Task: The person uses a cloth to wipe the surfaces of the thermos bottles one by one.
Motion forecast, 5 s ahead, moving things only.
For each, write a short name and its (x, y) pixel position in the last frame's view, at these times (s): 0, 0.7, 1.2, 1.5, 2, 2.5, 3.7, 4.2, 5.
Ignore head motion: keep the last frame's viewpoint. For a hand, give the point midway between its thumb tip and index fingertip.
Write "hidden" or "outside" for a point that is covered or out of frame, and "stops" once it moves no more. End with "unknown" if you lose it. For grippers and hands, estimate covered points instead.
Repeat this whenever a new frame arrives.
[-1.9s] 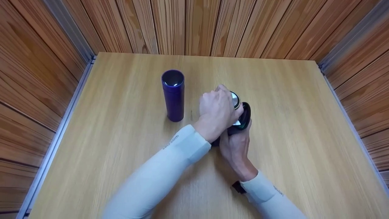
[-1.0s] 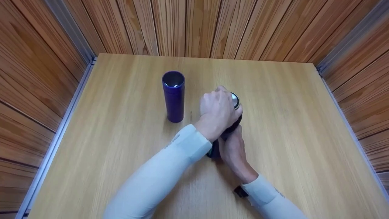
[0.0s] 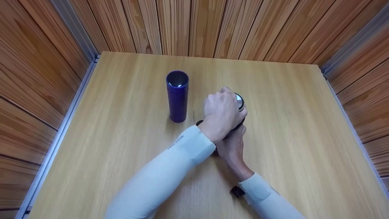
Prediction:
dark gray and green cloth: (226, 133) (226, 134) (225, 135) (226, 135) (226, 135) (231, 131) (248, 104) (237, 106) (239, 101)
left hand: (235, 101) (235, 102) (235, 101) (235, 101) (236, 101) (237, 102) (235, 104) (222, 103) (233, 106)
right hand: (228, 124) (226, 125) (228, 128) (229, 126) (226, 127) (231, 123) (245, 101) (230, 97) (239, 84)

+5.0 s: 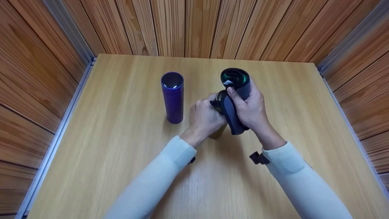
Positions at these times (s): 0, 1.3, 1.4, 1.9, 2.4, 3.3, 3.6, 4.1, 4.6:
gold thermos bottle: (219, 116) (219, 116) (219, 116) (218, 116) (218, 116) (219, 117) (218, 118) (217, 114) (215, 108)
dark gray and green cloth: (234, 101) (232, 101) (232, 101) (223, 108) (225, 107) (236, 103) (238, 104) (237, 110) (242, 113)
left hand: (228, 106) (227, 108) (226, 107) (223, 108) (227, 105) (229, 105) (228, 105) (222, 99) (214, 95)
right hand: (234, 84) (231, 83) (233, 83) (221, 94) (218, 89) (237, 84) (238, 85) (236, 93) (241, 99)

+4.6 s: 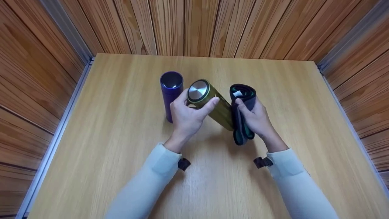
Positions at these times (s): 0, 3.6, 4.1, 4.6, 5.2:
gold thermos bottle: (215, 108) (223, 100) (220, 101) (222, 100) (224, 96)
dark gray and green cloth: (242, 113) (255, 124) hidden hidden (254, 112)
left hand: (213, 94) (205, 91) (206, 92) (212, 93) (215, 93)
right hand: (241, 98) (252, 100) unknown

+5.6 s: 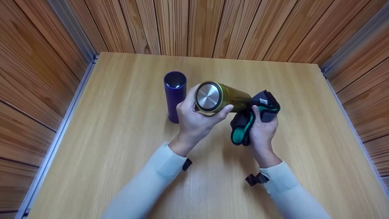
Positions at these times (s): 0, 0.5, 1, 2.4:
gold thermos bottle: (226, 99) (216, 101) (215, 102) (212, 100)
dark gray and green cloth: (253, 116) (255, 116) (259, 116) (259, 123)
right hand: (264, 103) (264, 104) (267, 106) (261, 112)

